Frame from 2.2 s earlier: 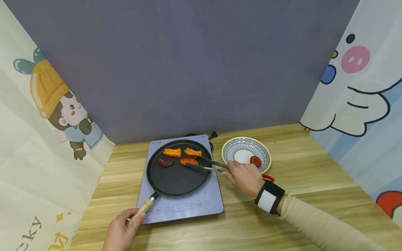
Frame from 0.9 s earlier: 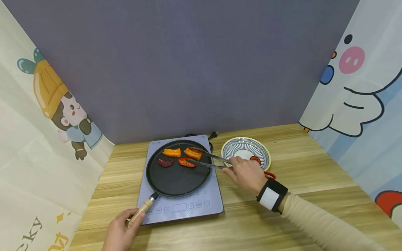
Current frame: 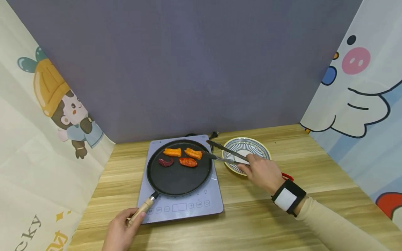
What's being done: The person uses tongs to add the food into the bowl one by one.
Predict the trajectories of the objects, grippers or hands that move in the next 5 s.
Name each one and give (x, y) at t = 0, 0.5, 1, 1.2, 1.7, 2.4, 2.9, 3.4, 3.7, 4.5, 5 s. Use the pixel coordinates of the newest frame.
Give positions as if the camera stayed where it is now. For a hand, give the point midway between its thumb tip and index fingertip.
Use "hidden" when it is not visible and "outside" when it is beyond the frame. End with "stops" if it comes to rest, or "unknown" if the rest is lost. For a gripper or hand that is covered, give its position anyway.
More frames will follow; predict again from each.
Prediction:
metal tongs with red handle: (239, 160) (250, 159) (262, 161) (266, 162) (280, 167) (285, 171) (282, 169) (282, 169) (282, 169) (281, 168) (275, 163)
round red-brown food piece: (256, 161) (256, 161) (256, 161) (256, 161) (256, 161) (256, 160) (254, 158) (253, 158) (253, 157) (252, 154) (243, 149)
right hand: (246, 166) (259, 166) (272, 166) (276, 168) (289, 176) (295, 181) (291, 178) (292, 179) (293, 180) (292, 178) (286, 172)

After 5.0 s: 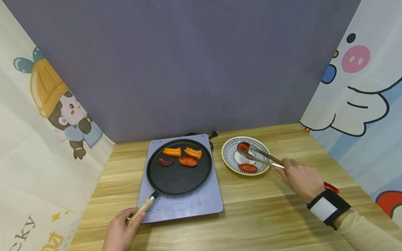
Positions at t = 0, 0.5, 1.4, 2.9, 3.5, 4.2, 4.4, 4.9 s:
metal tongs with red handle: (274, 162) (264, 158) (237, 160) (208, 175) (200, 177) (194, 175) stops
round red-brown food piece: (242, 148) (231, 144) (203, 151) (174, 168) (167, 171) (163, 171) stops
right hand: (285, 171) (275, 166) (247, 169) (216, 181) (208, 183) (202, 182) stops

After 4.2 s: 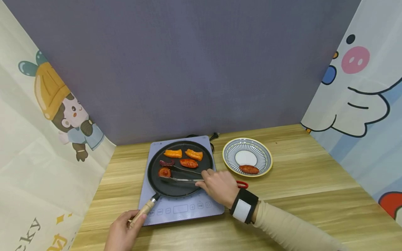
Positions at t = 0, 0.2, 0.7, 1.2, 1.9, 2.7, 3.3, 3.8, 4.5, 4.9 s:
metal tongs with red handle: (195, 176) (195, 176) (195, 177) (196, 177) (197, 176) (210, 168) (230, 163) (245, 163) (263, 166) (273, 169)
right hand: (203, 184) (202, 184) (203, 184) (204, 184) (205, 183) (218, 174) (238, 168) (254, 169) (271, 171) (282, 175)

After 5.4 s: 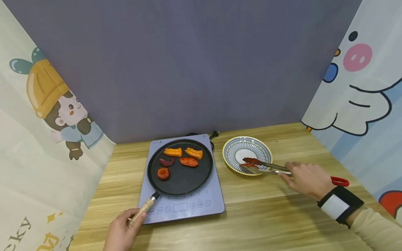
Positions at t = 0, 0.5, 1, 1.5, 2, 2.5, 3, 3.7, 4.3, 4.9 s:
metal tongs with red handle: (281, 169) (280, 169) (273, 167) (275, 167) (276, 168) (275, 168) (274, 167) (274, 166) (273, 165) (265, 164)
red-orange chicken wing: (249, 167) (250, 164) (246, 160) (244, 161) (244, 160) (243, 160) (243, 158) (242, 157) (240, 154) (230, 154)
right hand: (288, 176) (288, 176) (283, 176) (284, 175) (284, 176) (284, 176) (284, 175) (284, 175) (282, 172) (274, 171)

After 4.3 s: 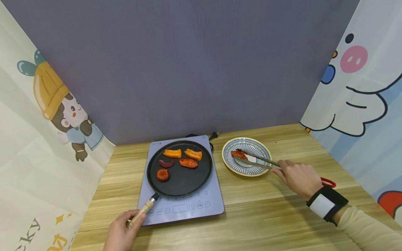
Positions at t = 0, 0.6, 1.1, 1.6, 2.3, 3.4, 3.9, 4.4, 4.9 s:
metal tongs with red handle: (271, 165) (263, 164) (254, 165) (243, 167) (231, 172) (223, 177) (221, 178) stops
red-orange chicken wing: (239, 155) (229, 154) (217, 157) (207, 160) (195, 166) (187, 172) (186, 174) stops
right hand: (280, 172) (273, 171) (262, 172) (252, 173) (239, 177) (232, 184) (229, 185) stops

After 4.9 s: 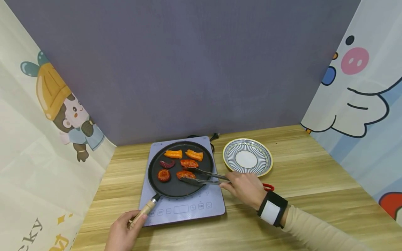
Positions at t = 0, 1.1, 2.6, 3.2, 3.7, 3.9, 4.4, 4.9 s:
metal tongs with red handle: (219, 179) (220, 180) (231, 174) (244, 170) (258, 169) (265, 166) (281, 164) (285, 169)
right hand: (228, 186) (229, 186) (239, 179) (252, 175) (266, 175) (272, 172) (288, 170) (294, 177)

